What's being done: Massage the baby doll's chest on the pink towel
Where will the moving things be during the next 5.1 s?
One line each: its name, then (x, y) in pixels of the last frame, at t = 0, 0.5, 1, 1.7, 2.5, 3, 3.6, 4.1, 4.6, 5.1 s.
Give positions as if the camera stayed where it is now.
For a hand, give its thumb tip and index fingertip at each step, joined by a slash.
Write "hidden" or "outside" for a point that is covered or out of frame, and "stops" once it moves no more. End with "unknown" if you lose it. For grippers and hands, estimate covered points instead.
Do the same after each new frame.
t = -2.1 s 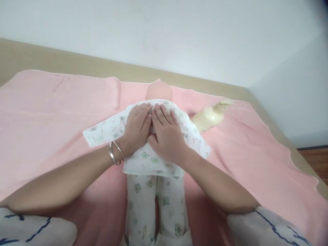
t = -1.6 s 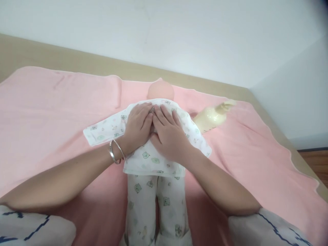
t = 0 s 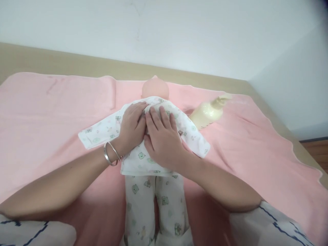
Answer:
left hand: (144, 114)/(151, 106) (146, 115)/(150, 106) (147, 114)/(141, 102) (154, 118)/(151, 107) (154, 118)/(152, 111) (150, 111)/(146, 105) (149, 111)/(146, 104) (150, 111)/(146, 104) (150, 111)/(147, 104) (150, 113)/(149, 109)
right hand: (145, 136)/(145, 114) (155, 118)/(153, 103) (157, 116)/(167, 102) (160, 116)/(165, 104) (159, 118)/(163, 106) (159, 117)/(160, 111) (159, 113)/(164, 102) (159, 113)/(163, 102) (159, 113)/(163, 103) (159, 113)/(162, 106)

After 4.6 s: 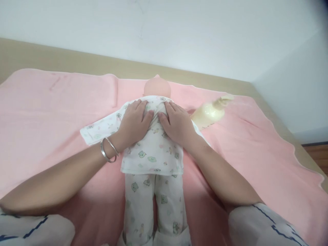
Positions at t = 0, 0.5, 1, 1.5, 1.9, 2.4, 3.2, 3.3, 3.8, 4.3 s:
left hand: (151, 110)/(148, 102) (152, 112)/(150, 108) (157, 121)/(155, 110) (154, 112)/(151, 116) (153, 112)/(152, 110) (155, 117)/(155, 113) (153, 114)/(152, 110) (155, 117)/(153, 111) (153, 111)/(151, 117) (152, 111)/(151, 107)
right hand: (160, 112)/(164, 102) (160, 112)/(163, 105) (161, 112)/(162, 106) (159, 118)/(163, 105) (159, 115)/(161, 110) (160, 114)/(162, 114) (159, 114)/(162, 104) (159, 114)/(162, 106) (156, 120)/(162, 109) (159, 113)/(163, 100)

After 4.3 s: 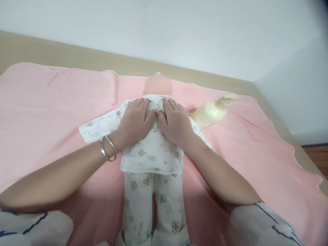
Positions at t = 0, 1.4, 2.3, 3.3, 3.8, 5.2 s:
left hand: (152, 109)/(151, 105) (153, 112)/(153, 113) (155, 114)/(155, 105) unknown
right hand: (160, 111)/(164, 98) (159, 115)/(161, 102) (160, 115)/(160, 105) (159, 115)/(157, 100) (160, 115)/(158, 99) (158, 120)/(159, 107)

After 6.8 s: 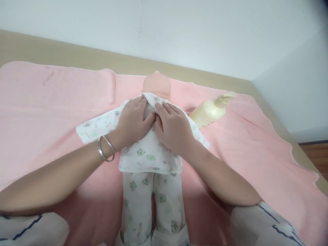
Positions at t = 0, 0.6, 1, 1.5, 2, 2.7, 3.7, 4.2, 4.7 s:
left hand: (153, 111)/(154, 104) (153, 111)/(149, 99) (154, 111)/(149, 99) (156, 114)/(156, 103) (154, 109)/(150, 101) (152, 113)/(155, 101) (151, 112)/(151, 100) (152, 114)/(155, 105) (150, 108)/(151, 111)
right hand: (157, 116)/(155, 104) (159, 109)/(161, 98) (159, 109)/(161, 98) (159, 110)/(160, 100) (158, 116)/(158, 103) (157, 112)/(159, 100) (158, 114)/(159, 98) (156, 116)/(157, 102) (155, 118)/(155, 103)

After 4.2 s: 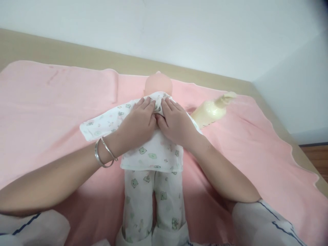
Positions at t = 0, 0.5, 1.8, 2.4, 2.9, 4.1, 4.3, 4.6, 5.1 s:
left hand: (154, 113)/(157, 105) (152, 108)/(152, 110) (154, 111)/(157, 101) (154, 110)/(151, 98) (156, 115)/(158, 109) (152, 110)/(157, 111) unknown

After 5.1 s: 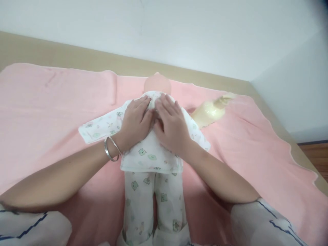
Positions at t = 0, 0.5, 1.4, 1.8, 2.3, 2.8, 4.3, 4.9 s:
left hand: (151, 109)/(155, 102) (149, 107)/(155, 102) (149, 106)/(154, 102) (150, 106)/(156, 105) (151, 106)/(155, 112) (149, 108)/(155, 109) (195, 63)/(207, 88) (200, 67)/(224, 87)
right hand: (161, 118)/(155, 101) (158, 120)/(152, 105) (156, 121)/(152, 105) (157, 121)/(151, 100) (155, 120)/(150, 104) (153, 123)/(148, 105) unknown

